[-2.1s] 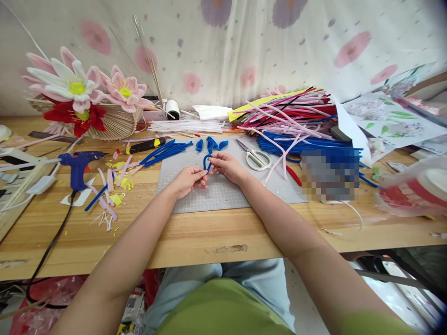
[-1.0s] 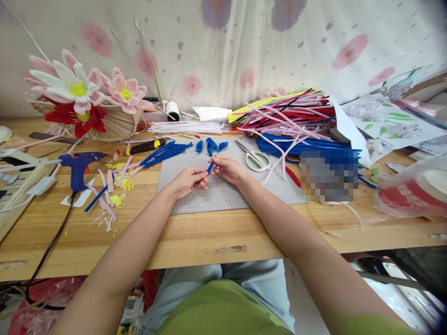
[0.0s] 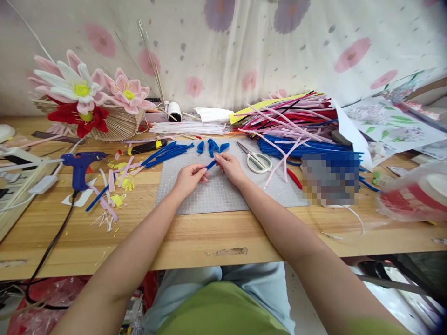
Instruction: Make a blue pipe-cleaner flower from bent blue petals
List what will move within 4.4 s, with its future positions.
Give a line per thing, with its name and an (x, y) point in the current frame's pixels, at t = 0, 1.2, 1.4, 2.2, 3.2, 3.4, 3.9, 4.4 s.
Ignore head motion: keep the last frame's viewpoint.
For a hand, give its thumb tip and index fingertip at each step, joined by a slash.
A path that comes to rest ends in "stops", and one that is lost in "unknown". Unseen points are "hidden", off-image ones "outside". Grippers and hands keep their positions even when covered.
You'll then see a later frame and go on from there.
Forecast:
folded blue pipe cleaner: (210, 166) (195, 161) stops
left hand: (208, 170)/(208, 168) (166, 156)/(169, 152) (193, 166)/(198, 161) (209, 171)/(215, 174) (211, 174)/(213, 178) (211, 174)/(215, 178) (212, 175)/(215, 177) (213, 178)/(215, 179)
right hand: (214, 157)/(216, 164) (219, 159)/(216, 155) (207, 168)/(205, 161) (210, 158)/(212, 162) (208, 163)/(213, 165) (209, 161)/(214, 164) (209, 162)/(213, 164) (213, 162)/(212, 163)

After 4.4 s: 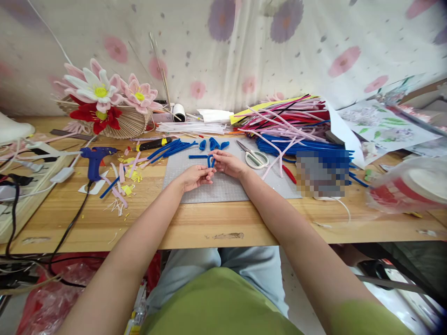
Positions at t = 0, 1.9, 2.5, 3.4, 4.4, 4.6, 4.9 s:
folded blue pipe cleaner: (210, 161) (195, 158) stops
bent blue pipe cleaner: hidden (171, 155) (186, 150) (201, 161) stops
left hand: (213, 171)/(215, 172) (159, 162)/(160, 162) (189, 160)/(191, 161) (206, 167)/(205, 165) (209, 171)/(206, 173) stops
right hand: (213, 156)/(213, 158) (208, 156)/(212, 147) (215, 152)/(214, 152) (200, 164)/(209, 164) stops

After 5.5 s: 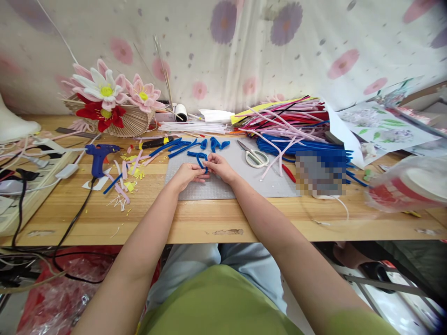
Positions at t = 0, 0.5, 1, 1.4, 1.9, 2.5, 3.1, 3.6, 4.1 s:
bent blue pipe cleaner: (200, 163) (202, 164) (203, 164) (208, 163) (207, 160) (208, 160) (208, 164) (211, 167) (215, 171)
left hand: (209, 171)/(207, 172) (212, 173)/(209, 174) (213, 176)/(209, 178) (213, 173)/(212, 175) (212, 168)/(209, 168) (214, 170)/(211, 170) (215, 172)/(210, 175) (217, 174)/(210, 177) (216, 170)/(212, 174)
right hand: (202, 162)/(209, 163) (204, 158)/(210, 159) (204, 160)/(210, 160) (208, 159)/(213, 161) (206, 159)/(213, 161) (207, 158)/(213, 160) stops

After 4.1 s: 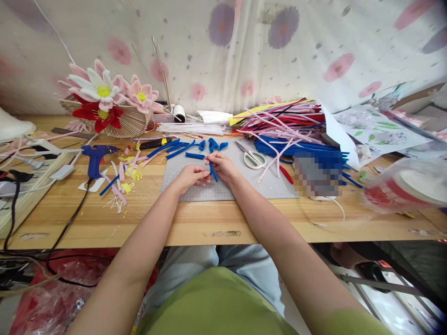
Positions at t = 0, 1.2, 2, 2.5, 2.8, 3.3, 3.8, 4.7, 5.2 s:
bent blue pipe cleaner: (213, 172) (204, 169) (202, 173) (199, 165) (199, 168) (199, 172) (192, 171) (186, 161) (193, 168)
left hand: (214, 172)/(210, 175) (209, 170)/(205, 173) (199, 161)/(195, 163) (197, 160)/(196, 163) (195, 160)/(192, 161) (199, 162)/(195, 164) (194, 159)/(195, 162) (186, 159)/(187, 160) (196, 166)/(195, 157)
right hand: (207, 156)/(207, 158) (204, 160)/(206, 159) (198, 172)/(197, 159) (199, 169)/(201, 157) (196, 172)/(199, 160) (193, 167)/(200, 166) (199, 160)/(203, 163) (207, 159)/(206, 158) (202, 158)/(202, 158)

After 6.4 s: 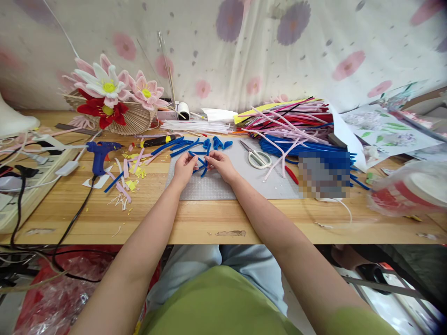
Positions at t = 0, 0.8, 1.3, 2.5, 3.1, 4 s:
folded blue pipe cleaner: (199, 154) (199, 154) (198, 153) (207, 156) (200, 166) (193, 159)
folded blue pipe cleaner: (200, 160) (188, 148) (187, 149) (195, 157) (195, 151) (177, 153)
left hand: (199, 156)/(196, 158) (189, 154)/(186, 154) (188, 156)/(185, 155) (202, 167)/(199, 162) (200, 156)/(197, 155) (184, 149)/(182, 153)
right hand: (204, 157)/(209, 159) (207, 160)/(205, 158) (206, 156)/(203, 154) (211, 153)/(213, 151) (201, 160)/(196, 155) (198, 162)/(203, 167)

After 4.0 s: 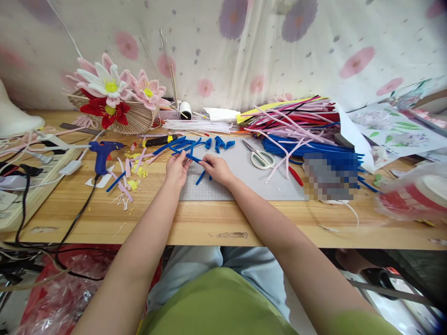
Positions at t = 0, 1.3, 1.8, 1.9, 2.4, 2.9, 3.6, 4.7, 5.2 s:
folded blue pipe cleaner: (179, 153) (178, 153) (184, 153) (184, 153) (188, 153) (185, 152) (182, 151) (178, 151) (188, 146)
left hand: (186, 149)/(183, 152) (187, 147)/(190, 154) (197, 154)/(194, 159) (196, 154)/(194, 160) (198, 157)/(196, 162) (197, 154)/(194, 160) (193, 152)/(189, 151) (187, 146)/(189, 152) (200, 150)/(200, 154)

